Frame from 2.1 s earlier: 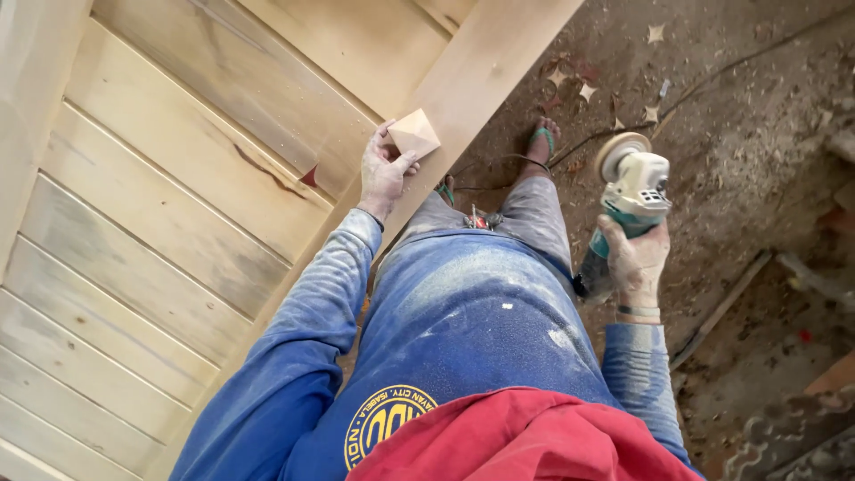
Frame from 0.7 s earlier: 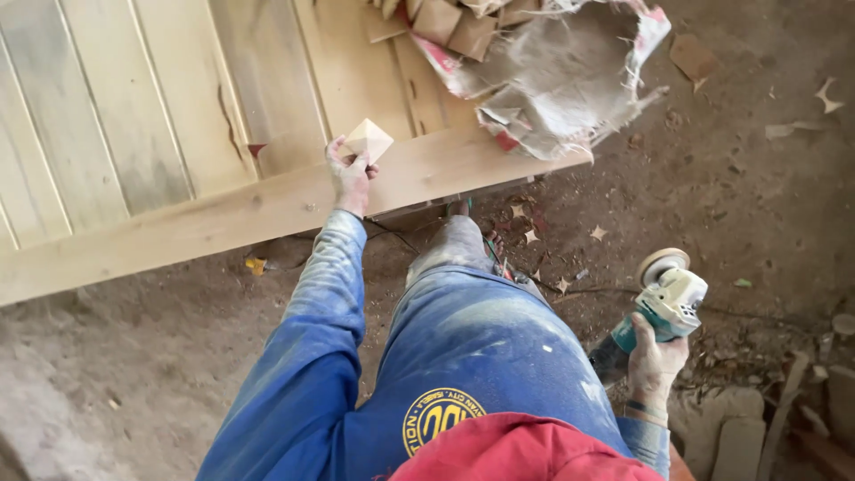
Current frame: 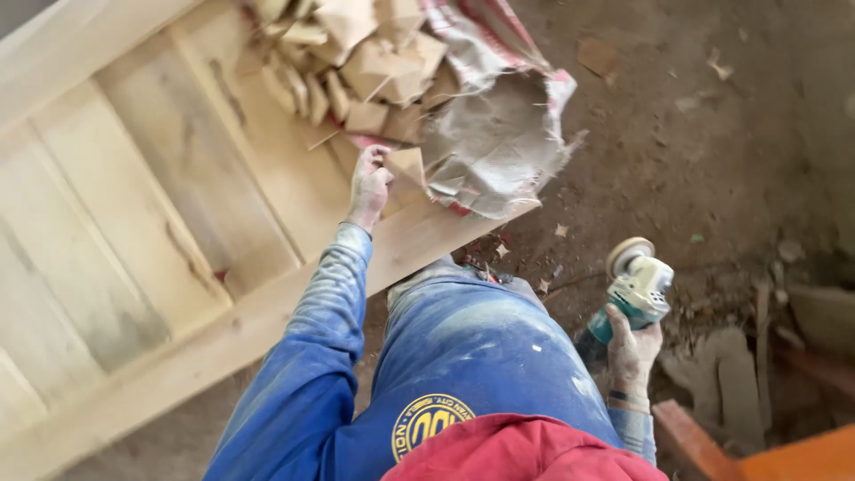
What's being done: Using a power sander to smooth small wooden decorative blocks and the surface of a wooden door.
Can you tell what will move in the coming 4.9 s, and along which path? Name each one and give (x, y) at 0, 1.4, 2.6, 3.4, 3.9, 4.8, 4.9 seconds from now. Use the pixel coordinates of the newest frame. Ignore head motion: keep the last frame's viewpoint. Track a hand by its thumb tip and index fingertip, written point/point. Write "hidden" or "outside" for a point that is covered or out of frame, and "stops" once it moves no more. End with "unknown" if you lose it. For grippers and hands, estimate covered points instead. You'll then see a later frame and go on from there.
teal and white power sander: (633, 298) (655, 289) (620, 273) (465, 268) (462, 254) (470, 246) (476, 236)
pyramid-shaped wooden block: (405, 168) (510, 167) stops
pyramid-shaped wooden block: (402, 124) (354, 127) (368, 270) (415, 230) stops
left hand: (388, 174)/(387, 151) (369, 127)/(333, 140) (368, 264)/(371, 259) (428, 238)/(419, 212) (426, 246)/(421, 216) stops
right hand: (610, 306)/(627, 293) (629, 303)/(653, 285) (603, 295)/(610, 266) (466, 303)/(496, 268) (463, 287)/(495, 254) (470, 281)/(503, 250) (471, 271)/(505, 238)

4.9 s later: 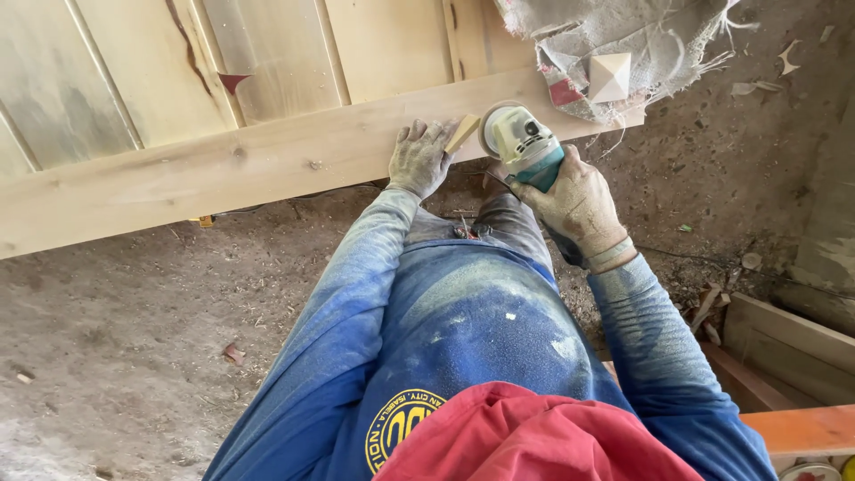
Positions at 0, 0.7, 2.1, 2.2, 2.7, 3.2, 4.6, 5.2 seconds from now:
teal and white power sander: (528, 151) (541, 148) (497, 171) (502, 167) (482, 180) (515, 157) (519, 162) (502, 164)
right hand: (513, 188)/(557, 161) (522, 184)/(568, 164) (492, 211)/(534, 181) (497, 207)/(539, 178) (481, 218)/(520, 189) (500, 192)/(543, 170) (504, 198)/(546, 180) (496, 203)/(536, 177)

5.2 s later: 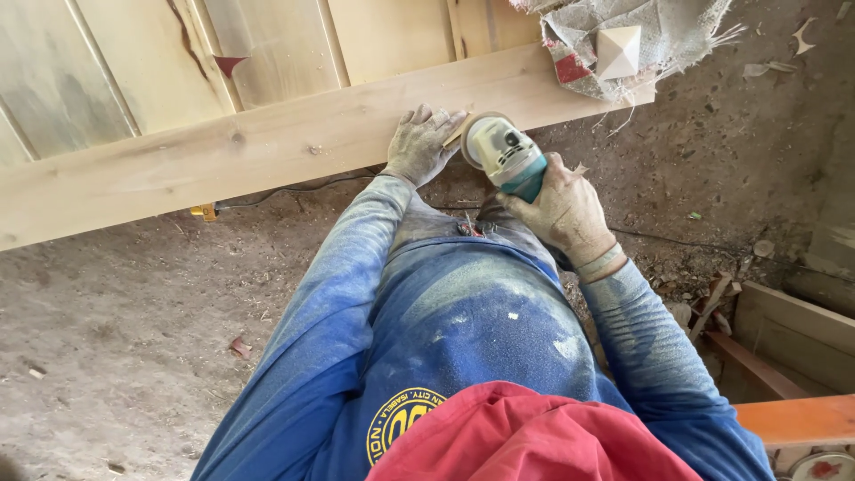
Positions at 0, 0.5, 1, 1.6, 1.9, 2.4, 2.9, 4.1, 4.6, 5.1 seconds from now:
teal and white power sander: (509, 159) (564, 159) (512, 165) (514, 150) (491, 166) (543, 140) (544, 164) (476, 177) (520, 150) (502, 158)
right hand: (502, 199)/(543, 172) (541, 190)/(580, 172) (502, 204)/(541, 179) (504, 189)/(547, 164) (489, 206)/(530, 177) (524, 180)/(572, 160) (528, 199)/(567, 178) (473, 216)/(516, 183) (501, 188)/(549, 167) (495, 199)/(537, 175)

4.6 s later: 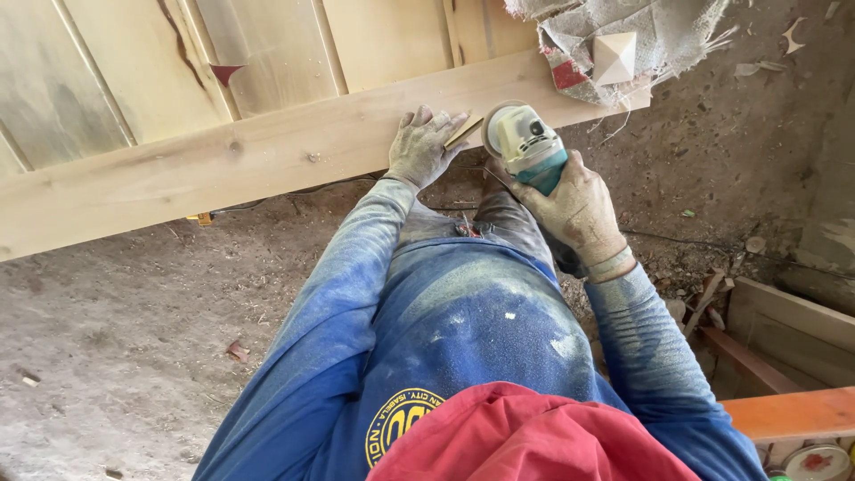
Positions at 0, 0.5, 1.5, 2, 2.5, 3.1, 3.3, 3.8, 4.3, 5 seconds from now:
teal and white power sander: (529, 151) (511, 159) (526, 149) (535, 157) (495, 162) (561, 160) (556, 167) (487, 170) (543, 144) (571, 219)
pyramid-shaped wooden block: (464, 132) (458, 129) (461, 128) (460, 127) (457, 126) (452, 134) (451, 133) (474, 120) (462, 130) (439, 133)
left hand: (467, 145)/(466, 113) (463, 144)/(467, 111) (459, 140)/(462, 110) (461, 142)/(463, 108) (446, 144)/(463, 107) (444, 149)/(448, 119) (456, 149)/(453, 125) (451, 139)/(465, 110) (460, 144)/(462, 113) (421, 147)/(430, 110)
right hand: (511, 188)/(558, 167) (504, 199)/(546, 175) (515, 186)/(560, 164) (520, 200)/(552, 162) (490, 204)/(533, 171) (538, 190)/(575, 173) (533, 196)/(569, 179) (482, 209)/(522, 176) (524, 180)/(565, 161) (552, 242)/(582, 220)

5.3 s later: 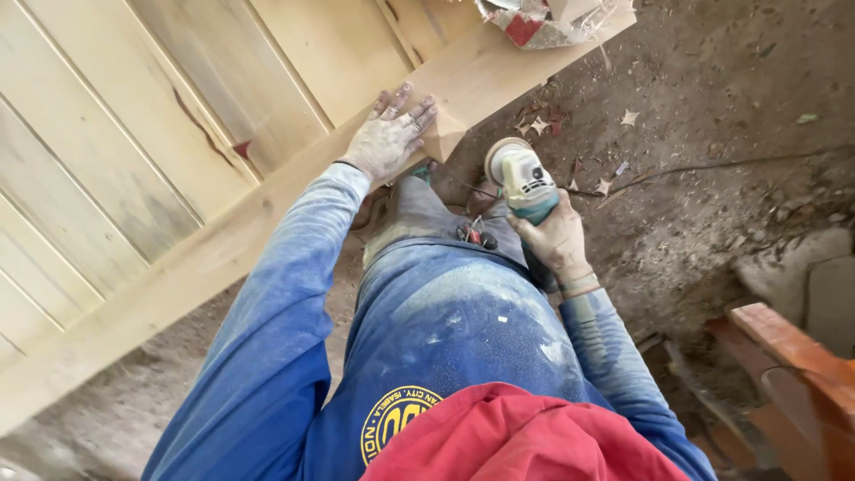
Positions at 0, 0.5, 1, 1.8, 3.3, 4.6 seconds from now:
teal and white power sander: (526, 187) (503, 170) (500, 169) (503, 163) (501, 172) (508, 171)
pyramid-shaped wooden block: (442, 132) (468, 126) (465, 128) (466, 129) (468, 124) (473, 128)
left hand: (420, 143)/(434, 108) (450, 135)/(469, 99) stops
right hand: (511, 215)/(545, 191) (479, 200)/(519, 184) (477, 194)/(516, 184) (480, 187)/(522, 179) (479, 197)/(520, 184) (484, 200)/(523, 190)

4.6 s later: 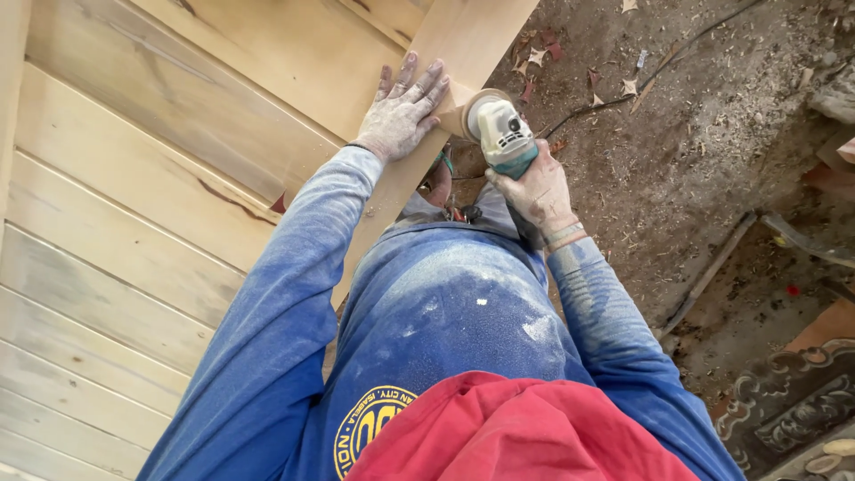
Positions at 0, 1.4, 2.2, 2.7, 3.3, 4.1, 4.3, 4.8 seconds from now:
teal and white power sander: (505, 139) (525, 146) (505, 142) (494, 150) (508, 148) (520, 138) (498, 147) (510, 143)
pyramid-shaped wooden block: (456, 108) (452, 126) stops
left hand: (437, 121)/(446, 76) (435, 138)/(436, 103) (433, 149)/(441, 97) (434, 147)/(439, 96) stops
right hand: (489, 177)/(527, 152) (507, 179)/(541, 154) (489, 176)/(527, 151) (485, 184)/(523, 156) (494, 182)/(531, 156) (502, 174)/(536, 148) (486, 181)/(520, 154) (497, 179)/(531, 155)

